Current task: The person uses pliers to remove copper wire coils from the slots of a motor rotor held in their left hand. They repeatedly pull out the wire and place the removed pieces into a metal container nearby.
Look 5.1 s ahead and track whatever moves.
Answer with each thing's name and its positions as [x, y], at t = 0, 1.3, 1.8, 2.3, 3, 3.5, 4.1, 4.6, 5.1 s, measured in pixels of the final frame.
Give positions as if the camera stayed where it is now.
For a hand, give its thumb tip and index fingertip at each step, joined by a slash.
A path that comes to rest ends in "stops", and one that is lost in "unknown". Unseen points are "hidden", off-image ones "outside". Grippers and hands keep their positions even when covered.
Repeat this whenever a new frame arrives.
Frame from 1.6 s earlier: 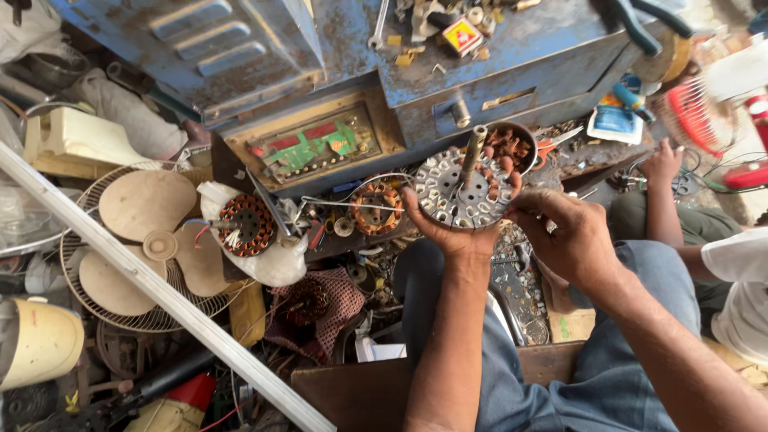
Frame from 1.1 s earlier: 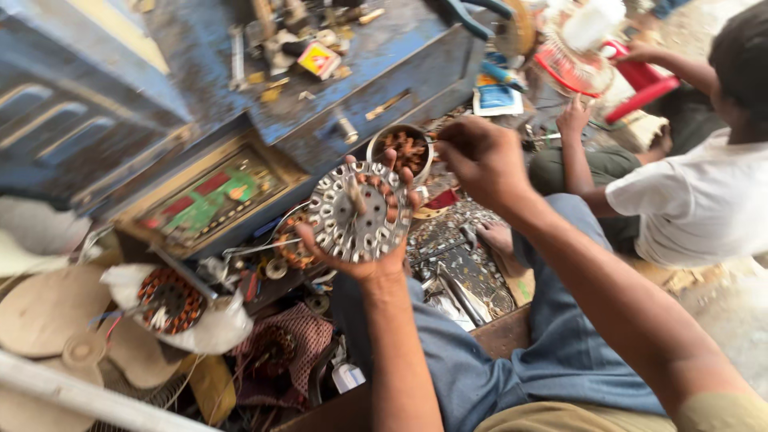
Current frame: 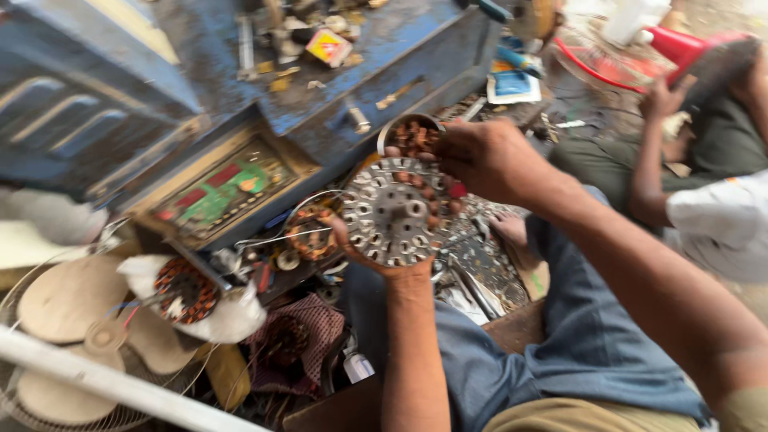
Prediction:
slotted metal motor rotor with shaft: [396, 212] [374, 225] [371, 228] [298, 238] [282, 285] [411, 255] [369, 226] [346, 209] [349, 193]
left hand: [325, 221]/[389, 155] [308, 238]/[365, 169] [307, 240]/[365, 172] [245, 275]/[269, 199] [229, 313]/[273, 236] [365, 245]/[412, 209] [319, 231]/[350, 186] [338, 193]/[355, 174] [330, 176]/[359, 151]
right hand: [436, 164]/[433, 149] [447, 172]/[454, 168] [440, 204]/[436, 200] [413, 137]/[402, 123] [398, 194]/[390, 167] [487, 253]/[482, 254] [500, 268]/[491, 264] [478, 286]/[474, 283] [478, 284]/[477, 278]

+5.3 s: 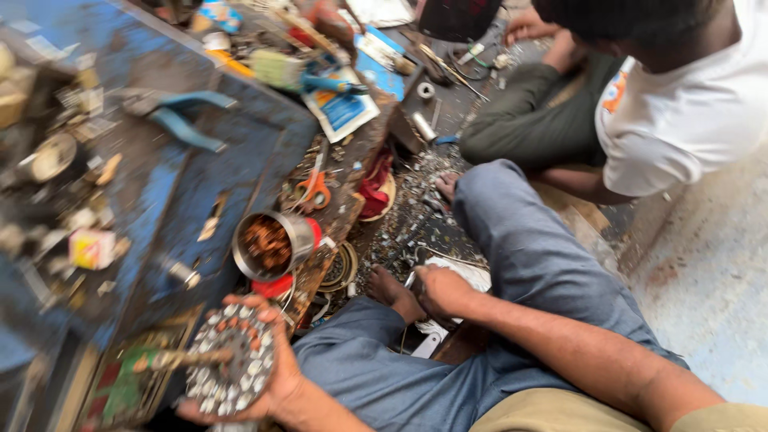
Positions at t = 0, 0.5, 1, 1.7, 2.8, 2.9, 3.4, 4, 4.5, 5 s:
slotted metal motor rotor with shaft: [229, 358] [218, 385] [235, 372] [236, 396] [253, 406] [250, 403] [249, 408] [263, 391] [260, 398] [262, 399]
blue-handled pliers: [166, 109] [166, 109] [166, 109] [399, 218] [400, 308] [390, 325] [378, 344] [351, 358] [392, 327] [388, 330]
small copper wire coil: hidden hidden hidden hidden [285, 413] [285, 409] [286, 409] [301, 397] [296, 401] [347, 334]
left hand: [179, 403]/[200, 315] outside/[182, 346] outside/[202, 351] outside/[197, 378] [206, 431]/[211, 368] [215, 425]/[207, 375] outside/[211, 376] outside/[228, 354] outside/[225, 359] outside/[225, 358]
right hand: [422, 295]/[419, 274] [427, 292]/[417, 269] [306, 210]/[305, 182] [409, 203]/[399, 220] [434, 314]/[432, 292] [423, 334]/[423, 313] [413, 356]/[412, 334] [386, 370]/[397, 352] [428, 339]/[429, 313] [428, 333]/[451, 314]

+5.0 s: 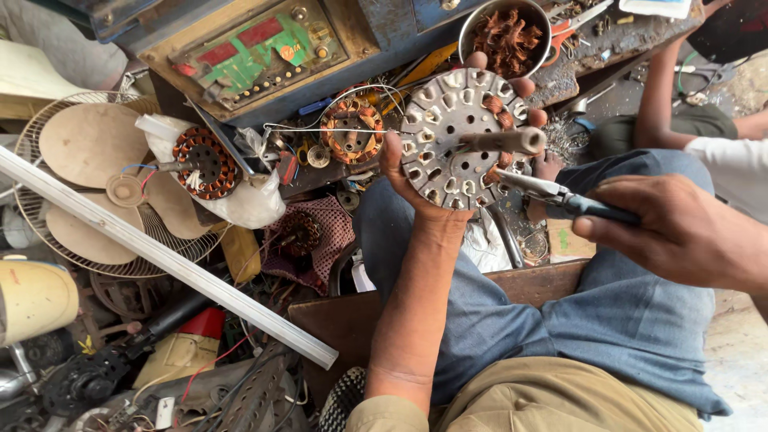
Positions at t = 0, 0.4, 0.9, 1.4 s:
slotted metal motor rotor with shaft: [462, 139] [463, 138] [485, 136] [427, 125]
blue-handled pliers: [566, 199] [539, 197] [532, 182] [608, 61]
left hand: [381, 132]/[472, 68] [393, 139]/[466, 91] [420, 127]/[488, 85] [373, 123]/[416, 86]
right hand: [592, 234]/[624, 237] [543, 226]/[550, 231] [544, 209]/[528, 234] [614, 105]/[617, 100]

